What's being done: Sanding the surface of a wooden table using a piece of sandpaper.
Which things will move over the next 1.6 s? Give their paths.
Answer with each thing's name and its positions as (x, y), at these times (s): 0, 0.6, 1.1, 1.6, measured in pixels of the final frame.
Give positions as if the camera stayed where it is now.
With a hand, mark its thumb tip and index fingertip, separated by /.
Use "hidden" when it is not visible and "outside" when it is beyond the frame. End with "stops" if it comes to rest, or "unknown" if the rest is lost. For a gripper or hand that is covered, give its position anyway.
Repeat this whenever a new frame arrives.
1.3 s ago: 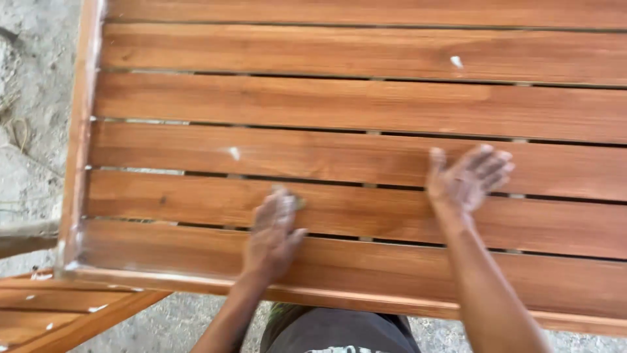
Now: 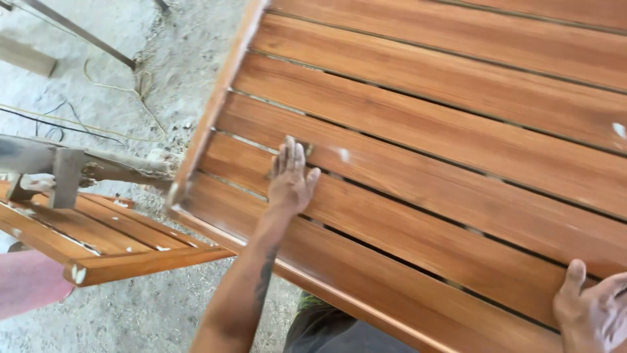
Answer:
small piece of sandpaper: (302, 152) (266, 67) (269, 60) (264, 77)
left hand: (317, 170)/(300, 145) (277, 83)/(264, 63) (284, 80)/(270, 61) (278, 92)/(263, 71)

